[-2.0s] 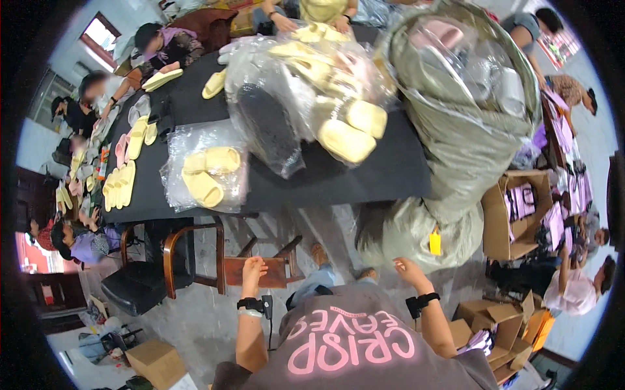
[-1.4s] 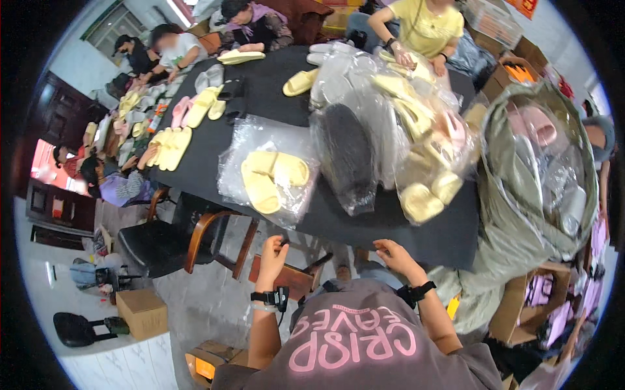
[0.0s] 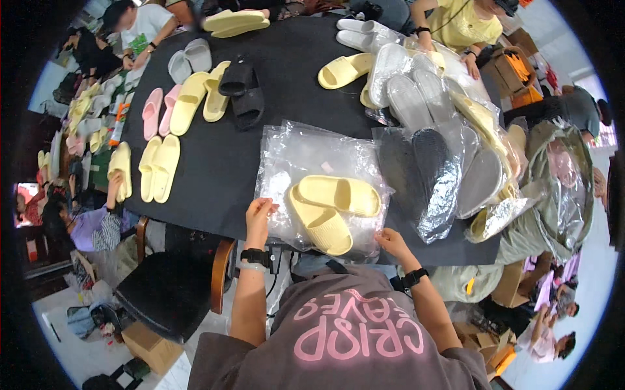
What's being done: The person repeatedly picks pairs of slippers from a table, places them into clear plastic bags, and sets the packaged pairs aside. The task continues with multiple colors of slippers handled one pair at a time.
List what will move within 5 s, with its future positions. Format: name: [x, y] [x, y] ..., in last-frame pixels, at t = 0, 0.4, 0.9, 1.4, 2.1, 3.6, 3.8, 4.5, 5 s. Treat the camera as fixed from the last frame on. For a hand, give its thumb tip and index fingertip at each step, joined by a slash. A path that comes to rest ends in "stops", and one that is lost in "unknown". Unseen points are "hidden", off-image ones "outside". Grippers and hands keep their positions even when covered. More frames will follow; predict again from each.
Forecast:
pair of yellow slippers: [332, 210] [322, 198] [325, 192] [316, 177] [330, 205] [312, 180] [312, 186] [317, 197] [384, 214]
clear plastic bag: [327, 207] [316, 195] [322, 191] [328, 178] [345, 200] [312, 184] [314, 189] stops
left hand: [270, 201]/[270, 200] [240, 186]/[246, 178] [253, 196]/[259, 196] [306, 113]/[309, 111] [316, 192]/[329, 182] [262, 189]/[257, 185] [259, 197]/[253, 190] [276, 210]/[266, 207] [262, 204]/[264, 211]
right hand: [374, 238]/[377, 236] [388, 209]/[385, 208] [374, 210]/[374, 212] [342, 245]/[331, 237] [333, 243]/[329, 234] [344, 203]/[351, 203] [350, 215]/[353, 216] [326, 213]/[322, 209] [388, 228]/[388, 228]

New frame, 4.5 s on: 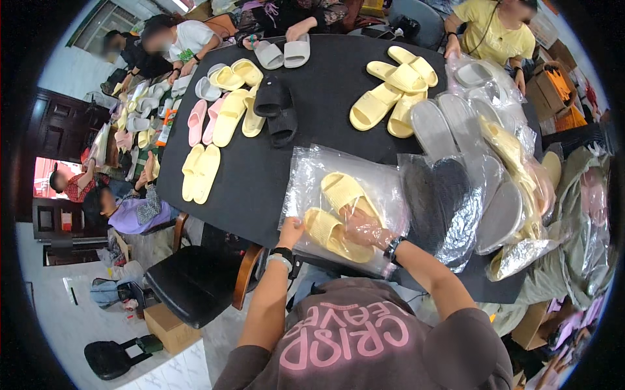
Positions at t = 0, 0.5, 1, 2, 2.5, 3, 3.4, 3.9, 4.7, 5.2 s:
pair of yellow slippers: [344, 216] [410, 241] [396, 148] [322, 82] stops
left hand: [305, 224]/[296, 220] [293, 217]/[293, 223] [306, 221]/[304, 224] [300, 221]/[294, 218] [290, 231]/[288, 222] [291, 191]/[284, 180] [310, 163]/[306, 159] [302, 163]/[292, 152] [317, 203]/[295, 203] [321, 210]/[301, 196]
right hand: [346, 234]/[344, 229] [405, 255]/[406, 255] [372, 150]/[374, 147] [372, 265]/[390, 234] [389, 258]/[393, 263] [404, 228]/[410, 228] [396, 203]/[417, 192] [389, 219]/[414, 202] [391, 234]/[416, 233] [397, 238]/[414, 233]

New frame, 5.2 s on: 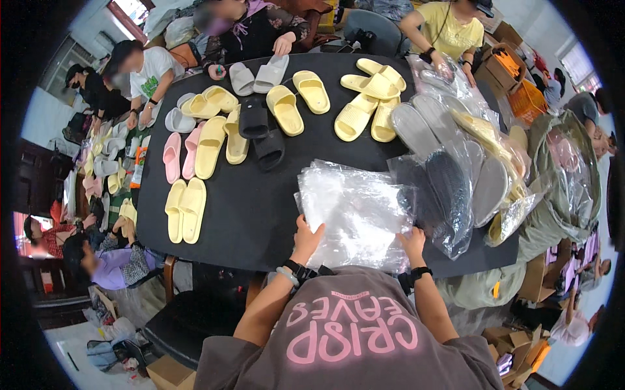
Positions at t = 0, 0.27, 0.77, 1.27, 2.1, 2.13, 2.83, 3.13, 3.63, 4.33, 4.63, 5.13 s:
stack of clear plastic bags: [355, 214] [355, 217] [322, 216] [325, 216] stops
left hand: [323, 225]/[297, 217] [315, 229]/[311, 227] [281, 226]/[269, 222] [289, 233]/[263, 223] [284, 232]/[281, 226] [284, 233]/[282, 225] [304, 253]/[296, 224] [311, 263]/[304, 228] [307, 264]/[298, 232] [294, 267]/[286, 237] [294, 269]/[287, 235] [302, 259]/[300, 229]
right hand: [397, 235]/[410, 227] [396, 235]/[410, 227] [371, 231]/[384, 220] [375, 235]/[394, 215] [381, 242]/[389, 231] [382, 242]/[388, 232] [362, 244]/[365, 217] [361, 256]/[359, 233] [379, 254]/[385, 253] [383, 260]/[385, 258] [421, 219]/[429, 209] [444, 198]/[468, 188]

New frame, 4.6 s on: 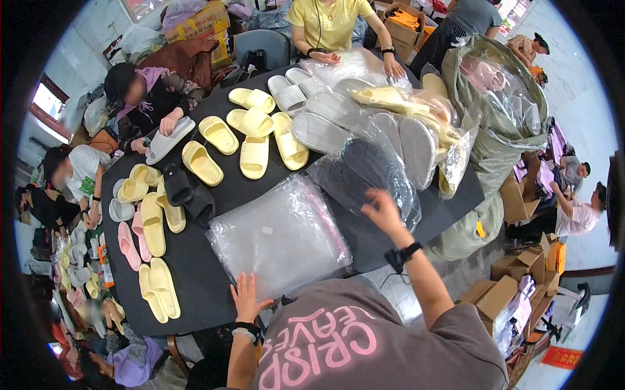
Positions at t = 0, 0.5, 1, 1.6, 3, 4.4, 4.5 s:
pair of black slippers: [366, 177] [369, 186] [311, 188] [281, 243] [279, 244] [356, 206] [335, 205]
clear plastic bag: [366, 179] [369, 190] [316, 192] [279, 244] [282, 242] stops
left hand: [272, 303]/[251, 276] [275, 291]/[260, 265] [276, 289]/[263, 265] [240, 267]/[247, 265] [254, 279]/[245, 266] [275, 295]/[250, 269] [276, 296]/[250, 268]
right hand: [365, 209]/[368, 196] [381, 177]/[400, 157] [345, 220]/[349, 195] [325, 229]/[329, 205] [315, 236]/[308, 228] [373, 201]/[375, 190] [351, 196]/[355, 181]

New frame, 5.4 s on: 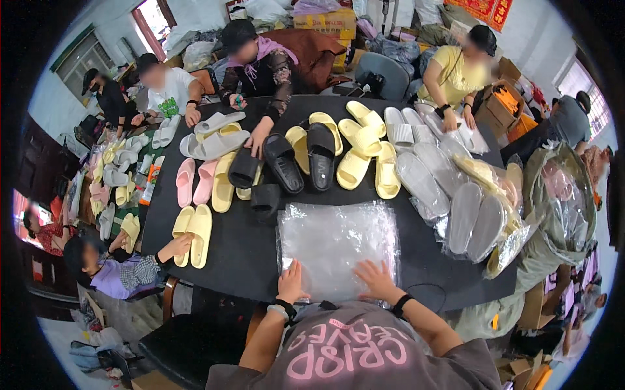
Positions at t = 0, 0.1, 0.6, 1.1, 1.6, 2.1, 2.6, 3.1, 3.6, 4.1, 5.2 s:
pair of light grey slippers: [423, 183] [423, 183] [423, 183] [423, 183] [423, 183] [423, 183] [423, 183] [416, 180] [403, 185] [333, 247] [346, 258]
clear plastic bag: [425, 186] [425, 186] [425, 186] [425, 186] [425, 186] [425, 186] [425, 186] [416, 180] [406, 187] [333, 247] [343, 255]
left hand: [307, 297]/[298, 262] [306, 297]/[298, 262] [306, 303]/[300, 268] [313, 265]/[306, 228] [309, 260]/[288, 227] [304, 263]/[273, 245] [309, 297]/[311, 267] [315, 295]/[320, 264] [318, 295]/[323, 266] [315, 300]/[303, 272] [298, 261]/[298, 259]
right hand: [361, 297]/[355, 270] [371, 296]/[370, 270] [380, 289]/[390, 267] [365, 251]/[369, 229] [369, 253]/[385, 231] [382, 269]/[395, 251] [411, 201]/[403, 208] [432, 193]/[429, 204] [395, 226]/[397, 208] [379, 253]/[380, 244] [374, 285]/[369, 286]

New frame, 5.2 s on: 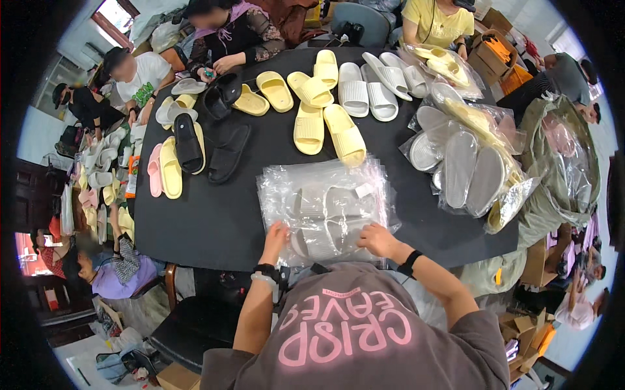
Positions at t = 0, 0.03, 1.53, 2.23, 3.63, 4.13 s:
pair of light grey slippers: [332, 220] [329, 221] [317, 221] [417, 209] [328, 200] [204, 233]
left hand: [286, 227]/[287, 225] [285, 226]/[286, 225] [282, 226]/[282, 226] [281, 226]/[282, 226] [334, 217]/[328, 206] [203, 233]/[203, 233]
right hand: [368, 245]/[363, 246] [366, 246]/[360, 247] [332, 236]/[327, 232] [429, 220]/[429, 217] [363, 257]/[356, 250] [368, 256]/[362, 247]

